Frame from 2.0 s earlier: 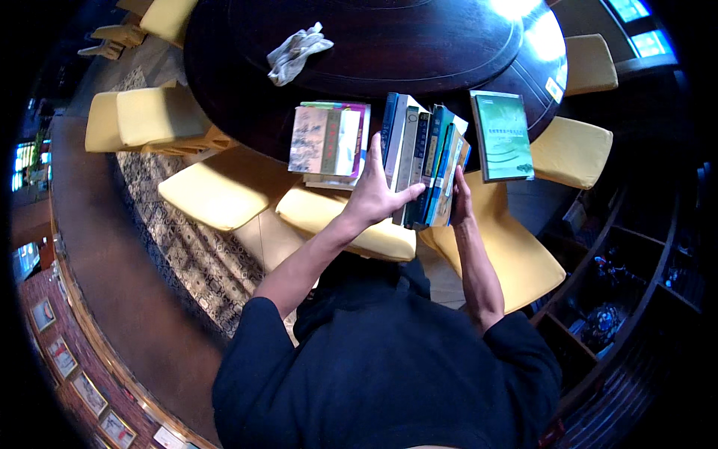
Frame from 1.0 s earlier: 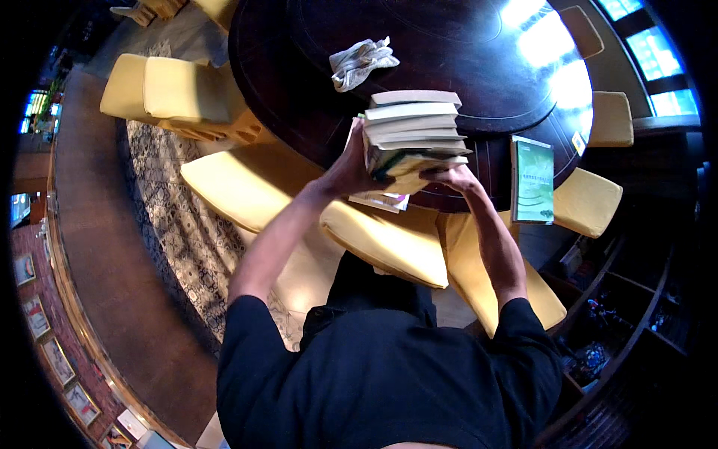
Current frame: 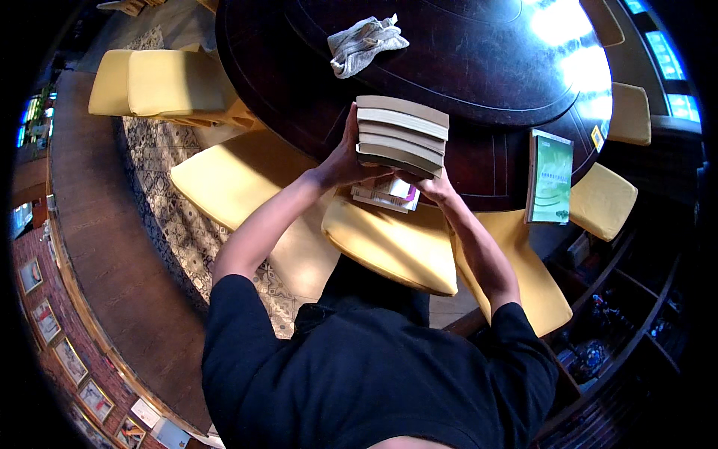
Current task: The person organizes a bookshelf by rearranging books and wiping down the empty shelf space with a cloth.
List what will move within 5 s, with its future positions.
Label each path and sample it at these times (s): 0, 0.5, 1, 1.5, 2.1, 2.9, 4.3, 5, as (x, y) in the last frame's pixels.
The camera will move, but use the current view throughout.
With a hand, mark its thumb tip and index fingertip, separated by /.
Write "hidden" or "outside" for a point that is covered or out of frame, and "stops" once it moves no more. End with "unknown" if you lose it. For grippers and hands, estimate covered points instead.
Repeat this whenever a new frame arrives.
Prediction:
stack of paperback books: (402, 137) (403, 137) (399, 142) (433, 151) (437, 441) outside stops
tan book with blue spine: hidden hidden hidden (410, 174) (421, 424) outside outside outside
left hand: (388, 175)/(356, 106) (378, 148)/(353, 105) (381, 183)/(357, 113) (401, 186)/(397, 100) (417, 429)/(465, 419) outside outside outside
right hand: (398, 178)/(419, 133) (403, 180)/(428, 128) (399, 182)/(408, 140) (420, 180)/(454, 130) (415, 417)/(429, 414) outside outside outside

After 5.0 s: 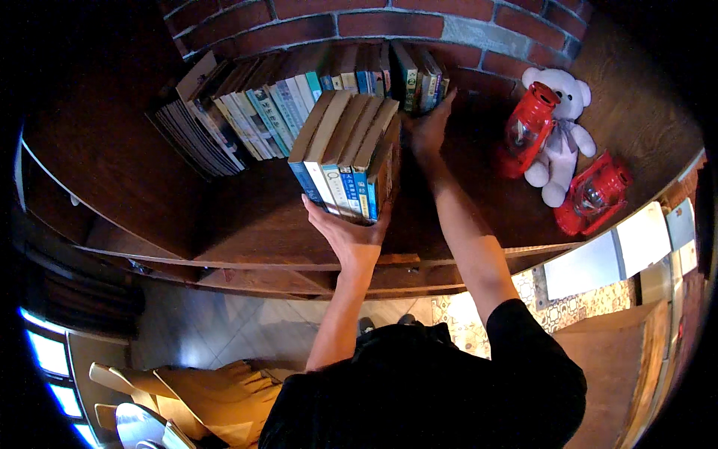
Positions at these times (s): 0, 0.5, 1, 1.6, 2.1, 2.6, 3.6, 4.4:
stack of paperback books: (346, 155) (345, 155) (345, 155) (362, 171) (432, 142) (407, 111) (408, 112) (401, 103)
tan book with blue spine: (381, 171) (381, 171) (382, 172) (399, 191) (457, 164) (434, 118) (352, 167) (359, 198)
bunch of books with green and yellow cover: hidden hidden hidden hidden hidden hidden (413, 112) (411, 95)
small group of upright paperbacks: (423, 83) (412, 84) (413, 83) (427, 84) (471, 90) stops
left hand: (384, 207)/(305, 196) (383, 208)/(306, 195) (383, 212)/(304, 197) (397, 229)/(320, 209) (440, 201)/(372, 160) (428, 152)/(366, 127) (357, 199)/(343, 186) (441, 152)/(415, 117)
right hand: (399, 112)/(456, 87) (389, 118)/(443, 91) (390, 118)/(443, 90) (407, 122)/(465, 96) (452, 126)/(502, 106) (453, 127)/(501, 109) (450, 128)/(502, 110) (445, 128)/(499, 107)

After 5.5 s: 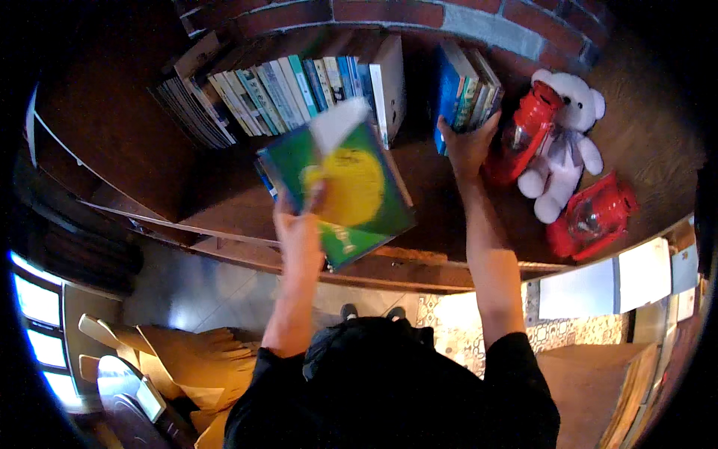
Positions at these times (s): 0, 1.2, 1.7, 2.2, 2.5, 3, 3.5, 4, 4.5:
stack of paperback books: (379, 90) (382, 85) (379, 73) (374, 81) stops
bunch of books with green and yellow cover: (337, 189) (252, 176) (252, 176) (252, 176) (252, 176) (262, 180) (263, 175) (278, 187) (385, 141)
small group of upright paperbacks: (467, 92) (424, 95) (420, 87) (416, 90) (419, 94) (426, 94) (422, 92) (433, 88) (454, 78)
left hand: (318, 186)/(303, 178) (394, 121)/(385, 121) (400, 121)/(383, 112) (381, 124)/(372, 114) (232, 154)/(230, 146) (241, 178)/(241, 174) (250, 161)/(253, 164) (273, 195)/(249, 179) (383, 177)/(343, 151)
right hand: (442, 117)/(499, 103) (413, 134)/(442, 89) (404, 130)/(434, 88) (407, 128)/(438, 84) (422, 126)/(448, 90) (417, 100)/(440, 84) (415, 101)/(437, 85) (418, 104)/(450, 84) (431, 108)/(467, 96)

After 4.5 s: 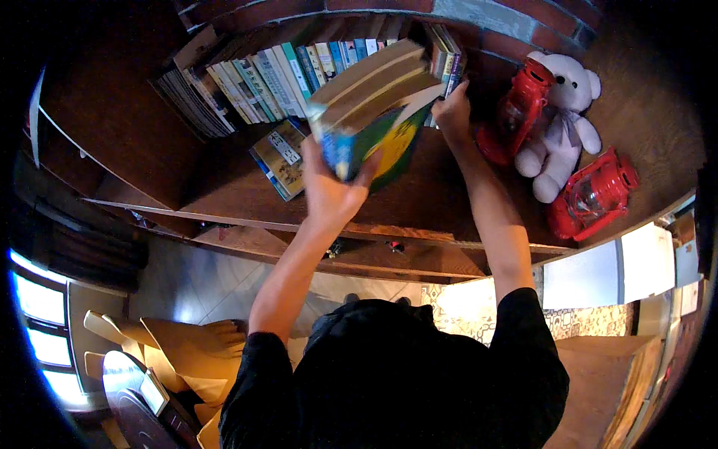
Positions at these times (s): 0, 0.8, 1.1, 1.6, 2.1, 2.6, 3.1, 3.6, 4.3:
tan book with blue spine: (280, 159) (280, 159) (280, 159) (280, 159) (280, 159) (280, 159) (280, 159) (287, 166) (480, 74)
bunch of books with green and yellow cover: (376, 118) (430, 68) (419, 78) (422, 73) (419, 68) (417, 81) (421, 87) stops
small group of upright paperbacks: (448, 62) (463, 71) (455, 76) (448, 72) (445, 71) (445, 76) (445, 78) (446, 83) (444, 96)
left hand: (375, 152)/(335, 128) (443, 89)/(409, 70) (424, 128)/(402, 111) (419, 113)/(403, 117) (412, 104)/(410, 93) (418, 53)/(409, 29) (275, 155)/(268, 142) (274, 151)/(275, 145) (485, 33)/(477, 1)
right hand: (426, 91)/(461, 79) (454, 91)/(471, 86) (439, 113)/(463, 77) (427, 110)/(453, 68) (425, 111)/(452, 68) (424, 110)/(448, 70) (430, 105)/(459, 79) (436, 98)/(469, 81) (439, 107)/(457, 88)

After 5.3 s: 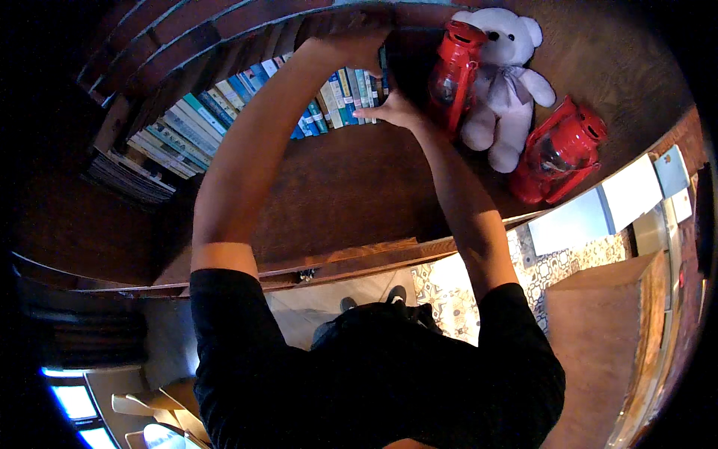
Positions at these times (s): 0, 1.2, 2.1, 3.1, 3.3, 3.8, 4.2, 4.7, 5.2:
tan book with blue spine: (384, 70) (385, 74) (384, 74) (388, 73) (386, 72) (382, 100) stops
left hand: (376, 64)/(392, 27) (387, 61)/(395, 33) (360, 25)/(355, 16) (328, 230)/(333, 217) (334, 241)/(339, 230) (324, 276)/(330, 270) (299, 339)/(298, 335) (277, 423)/(282, 421) outside
right hand: (358, 119)/(371, 66) (384, 96)/(392, 83) (388, 61)/(392, 52) (398, 37)/(378, 42) (401, 47)/(382, 54) (405, 68)/(404, 59) (291, 369)/(280, 368) (272, 438)/(272, 438) outside

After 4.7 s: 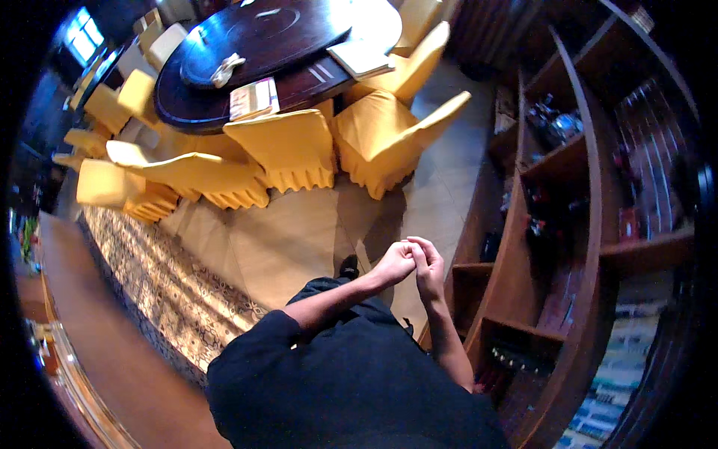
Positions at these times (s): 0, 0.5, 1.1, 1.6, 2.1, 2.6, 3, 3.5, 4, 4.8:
stack of large thin books with green cover: (360, 58) (360, 58) (363, 60) (358, 64) (343, 75) (370, 73) (420, 158) (565, 326) (657, 301) (649, 274)
left hand: (420, 254)/(421, 262) (329, 165)/(322, 171) (319, 94)/(319, 101) (329, 93)/(328, 96) (342, 87)/(342, 90) (332, 80)/(344, 71) (391, 170)/(407, 161) (506, 313)/(520, 286) (631, 304)/(634, 279) (610, 279)/(613, 256)
right hand: (416, 246)/(410, 239) (328, 155)/(322, 156) (375, 77)/(376, 86) (367, 85)/(368, 90) (352, 104)/(356, 109) (445, 137)/(448, 140) (439, 207)/(463, 226) (549, 368)/(553, 365) (661, 332)/(664, 323) (650, 297)/(650, 282)

